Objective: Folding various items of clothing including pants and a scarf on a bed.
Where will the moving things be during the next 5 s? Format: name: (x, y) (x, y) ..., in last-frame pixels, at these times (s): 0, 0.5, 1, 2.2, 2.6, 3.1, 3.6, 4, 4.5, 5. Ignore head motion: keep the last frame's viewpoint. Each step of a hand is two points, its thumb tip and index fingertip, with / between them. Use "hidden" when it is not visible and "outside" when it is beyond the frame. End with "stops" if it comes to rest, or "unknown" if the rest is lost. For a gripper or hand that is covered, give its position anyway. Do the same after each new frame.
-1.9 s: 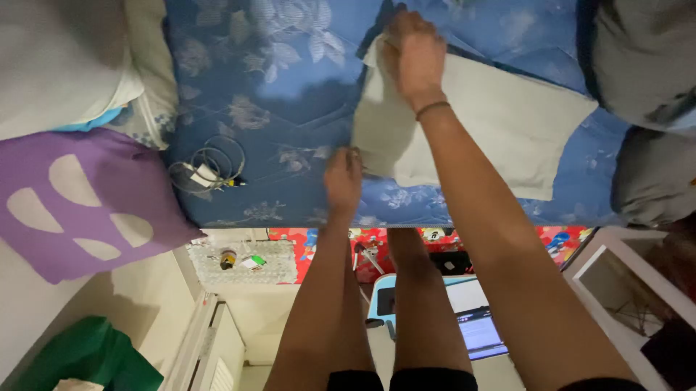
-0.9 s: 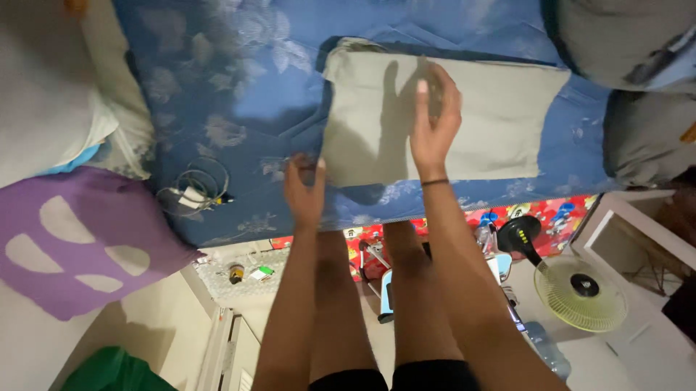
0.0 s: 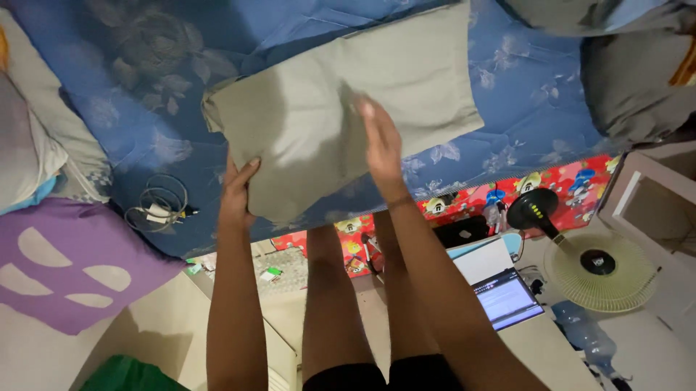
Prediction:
beige pants: (348, 109) (341, 113) (336, 128) (413, 103) (405, 112) (412, 116) (403, 108) (393, 115) (390, 106) (390, 106)
left hand: (258, 163)/(242, 135) (256, 173)/(233, 141) (294, 184)/(253, 147) (413, 224)/(418, 192) (355, 179)/(360, 184) (361, 184)/(359, 185) (342, 178)/(343, 180) (337, 180)/(335, 178) (382, 163)/(385, 89) (379, 160)/(387, 87)
right hand: (369, 112)/(358, 99) (356, 145)/(350, 139) (340, 73)/(315, 66) (466, 78)/(497, 58) (326, 88)/(329, 74) (354, 71)/(368, 62) (339, 28)/(359, 25) (325, 37)/(341, 27) (387, 163)/(389, 130) (390, 164)/(390, 137)

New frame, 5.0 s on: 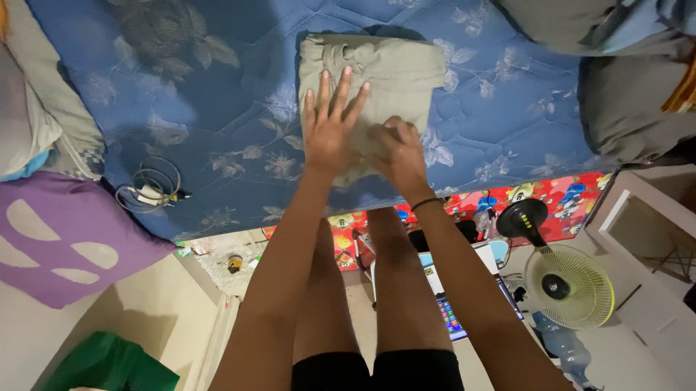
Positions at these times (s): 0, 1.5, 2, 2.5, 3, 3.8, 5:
beige pants: (368, 103) (368, 103) (363, 115) (358, 111) (356, 113) (373, 105) outside
left hand: (360, 159)/(367, 84) (365, 142)/(338, 103) (319, 106)/(308, 52) (327, 98)/(313, 40) (346, 140)/(322, 81) (360, 176)/(318, 121) outside
right hand: (372, 163)/(371, 135) (393, 152)/(434, 127) (319, 60)/(339, 63) (372, 53)/(372, 62) (364, 110)/(402, 70) (409, 100)/(404, 96) outside

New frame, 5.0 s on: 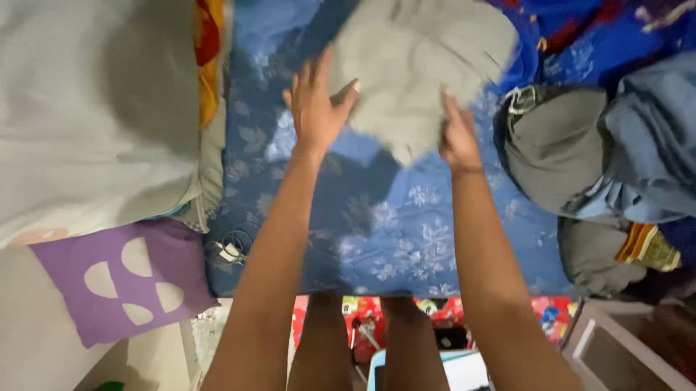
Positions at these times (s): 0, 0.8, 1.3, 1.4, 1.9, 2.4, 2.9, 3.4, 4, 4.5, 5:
beige pants: (419, 67) (392, 79) (387, 85) (388, 79) (401, 82) stops
light blue jeans: (650, 141) (650, 141) (650, 141) (650, 141) (650, 141) (650, 141) (666, 136) (651, 324) outside outside outside
left hand: (362, 87)/(331, 46) (408, 164)/(371, 130) (388, 164)/(383, 175) (386, 167)/(371, 175) (390, 154)/(360, 97) (411, 281)/(400, 269) (463, 305)/(451, 292) (511, 316)/(516, 297) outside outside outside
right hand: (448, 98)/(442, 97) (400, 99)/(442, 44) (405, 90)/(431, 52) (411, 72)/(442, 38) (374, 107)/(412, 51) (443, 232)/(454, 221) (658, 189)/(660, 182) outside outside outside outside

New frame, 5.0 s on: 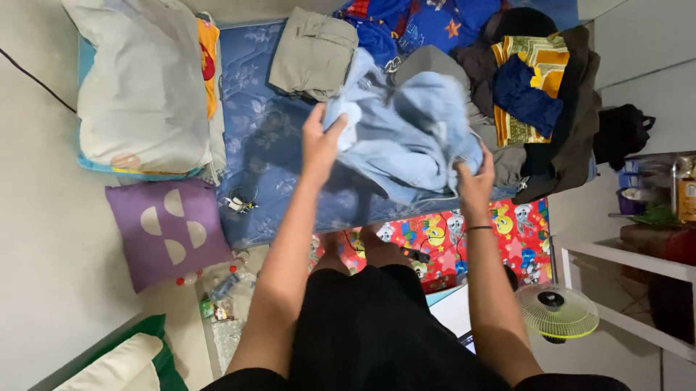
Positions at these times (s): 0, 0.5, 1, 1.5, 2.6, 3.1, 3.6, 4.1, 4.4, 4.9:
light blue jeans: (402, 136) (373, 179) (367, 159) (400, 148) (369, 155) (370, 178) (372, 180) (374, 178) (374, 171) (366, 162)
left hand: (344, 116)/(343, 112) (338, 159)/(337, 155) (332, 143)/(333, 140) (347, 132)/(347, 120) (332, 217)/(333, 209) (362, 224)/(358, 212) (370, 228)/(371, 222) (345, 215)/(331, 212) (359, 214)/(345, 210) (370, 209)/(365, 203)
right hand: (458, 162)/(478, 141) (394, 211)/(398, 200) (358, 219)/(366, 191) (473, 113)/(463, 117) (406, 190)/(404, 185) (372, 220)/(374, 211) (378, 222)/(373, 214) (404, 213)/(413, 210) (400, 214)/(403, 209) (376, 213)/(376, 204)

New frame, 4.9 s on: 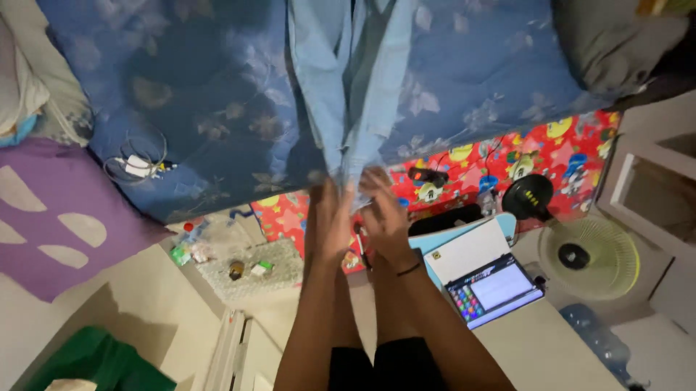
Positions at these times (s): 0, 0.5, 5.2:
light blue jeans: (350, 81) (342, 58) outside
left hand: (352, 192)/(344, 174) (365, 299)/(360, 264) (468, 347)/(434, 257)
right hand: (363, 202)/(364, 186) (432, 303)/(424, 283) unknown

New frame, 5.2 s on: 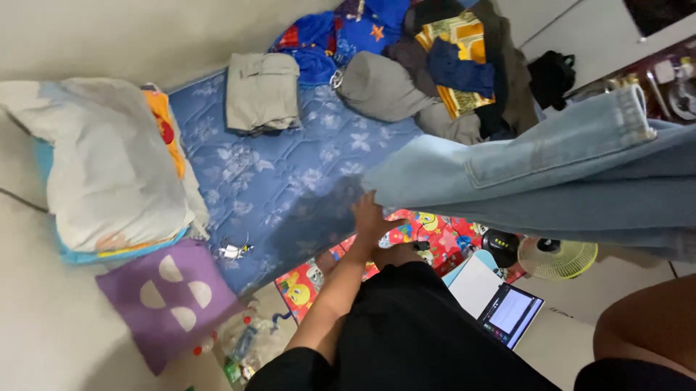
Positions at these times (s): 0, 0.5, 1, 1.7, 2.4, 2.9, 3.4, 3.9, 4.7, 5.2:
light blue jeans: (544, 179) (562, 184) (445, 147) (323, 174) (317, 169) (317, 166) (313, 159) (347, 170) (319, 179) (331, 176)
left hand: (405, 223)/(380, 201) (385, 200)/(387, 190) (287, 240)/(283, 234) (229, 220)/(215, 213) (222, 207)/(218, 209) (247, 212)/(242, 206) (217, 215)/(203, 213) (232, 226)/(227, 227) (211, 226)/(201, 225) (233, 226)/(233, 226)

